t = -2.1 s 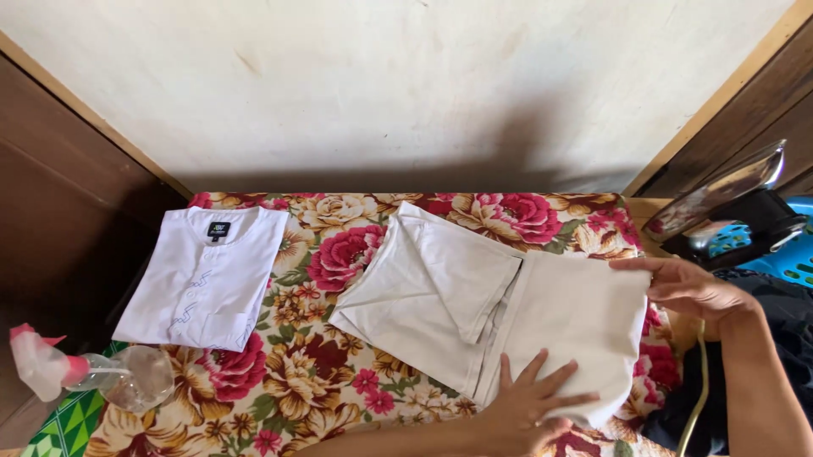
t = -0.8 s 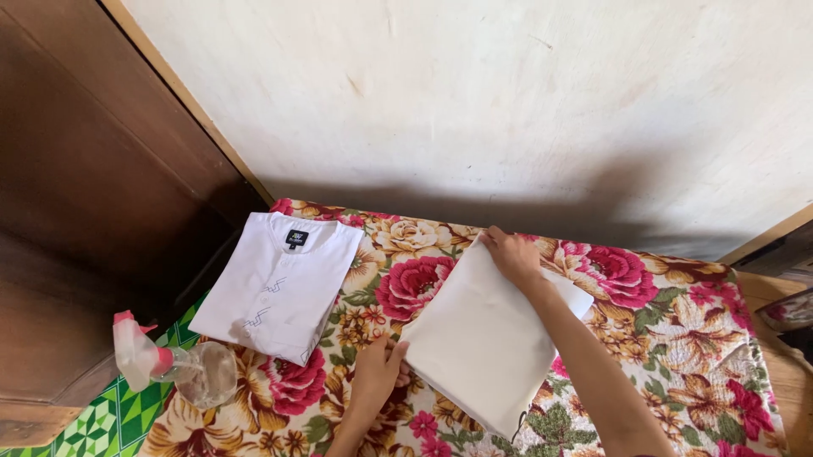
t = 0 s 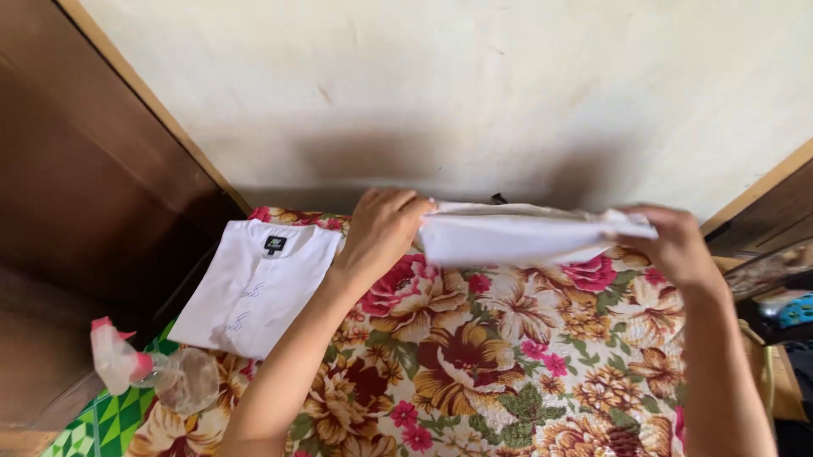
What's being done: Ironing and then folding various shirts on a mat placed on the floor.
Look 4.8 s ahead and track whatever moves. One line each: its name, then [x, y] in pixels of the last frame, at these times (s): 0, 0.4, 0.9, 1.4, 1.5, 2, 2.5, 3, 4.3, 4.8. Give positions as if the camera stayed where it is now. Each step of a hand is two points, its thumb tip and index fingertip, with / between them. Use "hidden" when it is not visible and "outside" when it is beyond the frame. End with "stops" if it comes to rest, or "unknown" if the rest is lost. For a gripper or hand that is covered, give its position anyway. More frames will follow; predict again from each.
white T-shirt with black lettering: [527, 236] [526, 335] [524, 338] [522, 338] [522, 343] [517, 346] [514, 335] [442, 328] [492, 353] [502, 349]
left hand: [410, 221]/[425, 211] [429, 279]/[436, 280] [492, 322]/[492, 297] [527, 342]/[497, 296] [520, 326]/[496, 291] [483, 318]/[453, 282] [468, 348]/[455, 302] [380, 354]/[357, 337] outside [431, 403]/[451, 360]
right hand: [607, 237]/[598, 218] [510, 427]/[495, 412] [613, 397]/[619, 361] [629, 384]/[609, 352] [629, 372]/[608, 344] [562, 311]/[562, 286] [555, 333]/[565, 329] [510, 304]/[512, 306] [667, 334]/[648, 322] [499, 357]/[488, 325]

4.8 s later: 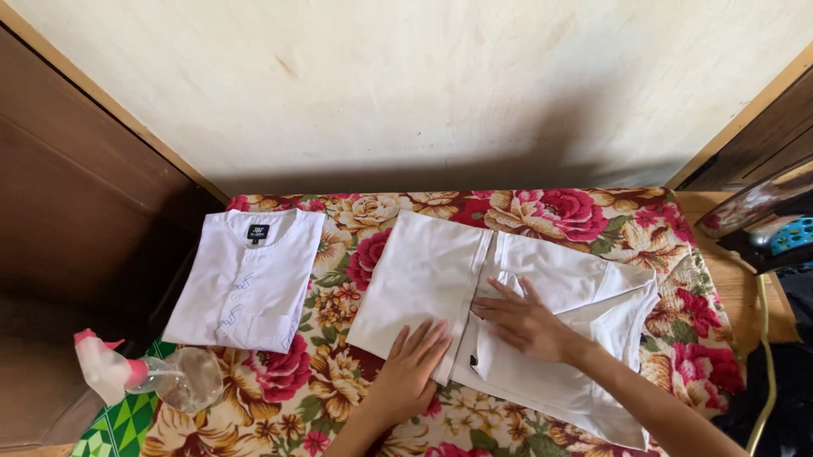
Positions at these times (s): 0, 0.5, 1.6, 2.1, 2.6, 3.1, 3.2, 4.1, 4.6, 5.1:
left hand: [428, 379]/[444, 334] [431, 374]/[449, 349] [451, 375]/[463, 344] [372, 344]/[368, 313] [353, 338]/[360, 325] [401, 338]/[379, 304] [401, 342]/[378, 305] [454, 387]/[483, 343] [503, 430]/[519, 380] [623, 421]/[624, 406]
right hand: [494, 326]/[479, 295] [481, 234]/[493, 228] [488, 236]/[486, 222] [415, 301]/[432, 257] [416, 309]/[431, 265] [393, 300]/[380, 272] [395, 280]/[385, 251] [660, 302]/[654, 285] [662, 293]/[645, 269] [657, 272]/[646, 258]

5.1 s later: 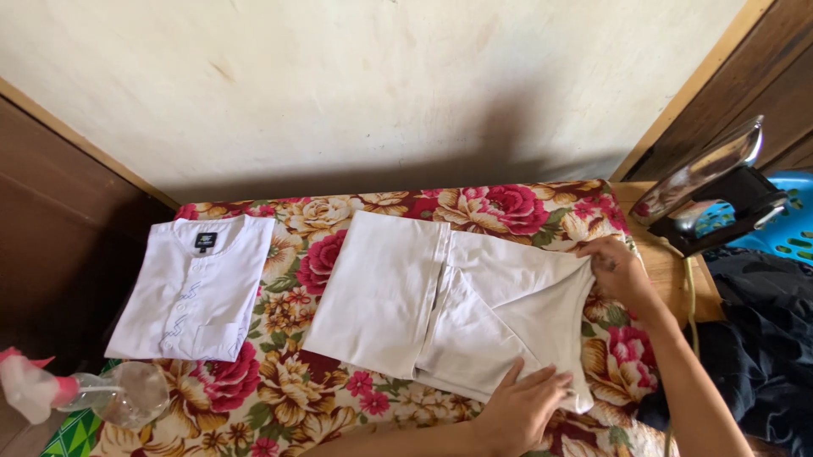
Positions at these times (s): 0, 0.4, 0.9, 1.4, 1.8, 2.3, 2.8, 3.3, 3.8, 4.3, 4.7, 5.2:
white T-shirt with black lettering: [447, 307] [408, 295] [394, 303] [397, 291] [437, 274] [453, 279] [452, 276] [447, 273] [444, 271] [442, 268] [451, 267] [448, 278]
left hand: [559, 409]/[561, 395] [351, 345]/[351, 333] [323, 339]/[324, 343] [324, 320]/[318, 322] [341, 234]/[340, 222] [381, 222]/[379, 218] [381, 242]/[366, 235] [373, 291]/[367, 292] [374, 262]/[372, 274] [382, 264]/[379, 257] [448, 283]/[430, 253] [384, 285]/[365, 270]
right hand: [593, 264]/[581, 252] [430, 188]/[424, 182] [367, 217]/[374, 214] [402, 214]/[408, 210] [531, 224]/[540, 201] [513, 223]/[522, 225] [527, 241]/[541, 242] [524, 290]/[530, 286] [507, 247]/[523, 256] [502, 251]/[521, 245] [459, 273]/[486, 244] [537, 271]/[537, 270]

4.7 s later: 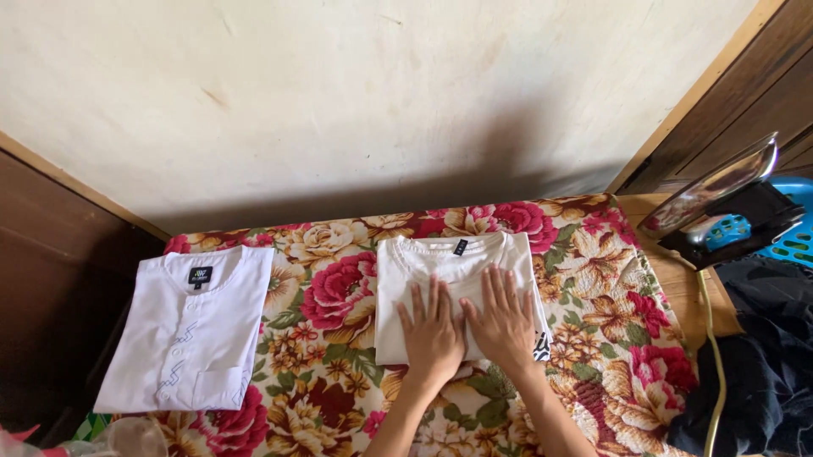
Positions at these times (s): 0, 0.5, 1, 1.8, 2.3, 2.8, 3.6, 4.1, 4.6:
white T-shirt with black lettering: [460, 294] [457, 305] [459, 301] [468, 301] [469, 299] [358, 278] [194, 326] [203, 325] [201, 328]
clear spray bottle with pink nozzle: [95, 447] [95, 447] [95, 447] [95, 447] [95, 447] [95, 447] [95, 447] outside outside
left hand: [459, 312]/[438, 281] [392, 317]/[370, 302] [386, 328]/[379, 338] [386, 320]/[380, 331] [395, 321]/[386, 341] [221, 293]/[206, 285] outside outside outside/[54, 435]
right hand: [469, 299]/[494, 267] [548, 293]/[546, 291] [532, 320]/[546, 333] [543, 317]/[556, 338] [525, 315]/[531, 324] [385, 320]/[379, 297] [224, 356]/[223, 323] [232, 352]/[228, 323] [223, 355]/[223, 333]

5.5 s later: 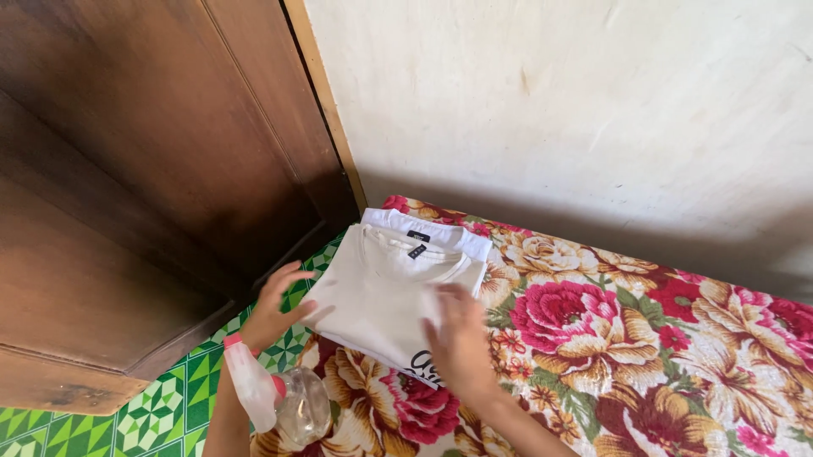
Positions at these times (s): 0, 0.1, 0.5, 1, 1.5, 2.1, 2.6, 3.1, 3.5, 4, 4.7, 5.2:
left hand: [316, 302]/[308, 277] [331, 306]/[324, 269] [296, 297]/[295, 273] [386, 188]/[371, 179] outside/[794, 357] outside [593, 263]/[577, 286] [667, 337]/[673, 321] [600, 242]/[586, 227] [543, 319]/[539, 310] outside outside
right hand: [418, 324]/[430, 286] [391, 320]/[388, 290] [422, 343]/[422, 307] [663, 353]/[669, 323] outside outside outside outside outside outside outside outside

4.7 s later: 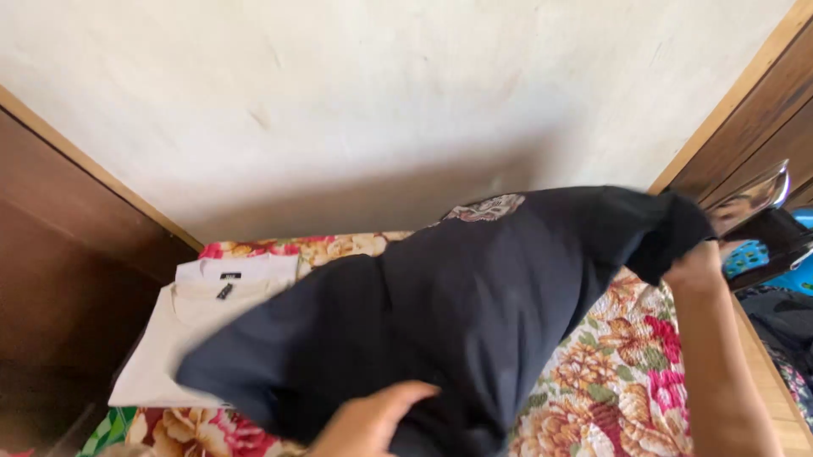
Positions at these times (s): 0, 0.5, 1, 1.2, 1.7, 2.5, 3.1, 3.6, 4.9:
black T-shirt with patterned print: [445, 311] [446, 329] [451, 314] [452, 312] [456, 317] [404, 136] [495, 211] [529, 238] [569, 170]
left hand: [419, 444]/[426, 391] outside/[505, 422] [377, 411]/[373, 393] [328, 376]/[325, 364] [291, 369]/[289, 354] [159, 77]/[176, 58] [262, 254]/[266, 244] [380, 253]/[366, 241] [400, 206]/[392, 183]
right hand: [670, 208]/[663, 204] [489, 452]/[477, 400] [613, 378]/[610, 373] [633, 394]/[628, 384] [585, 412]/[597, 412] [628, 93]/[631, 71] [708, 125]/[689, 127] [700, 150]/[660, 157] [779, 84]/[766, 81]

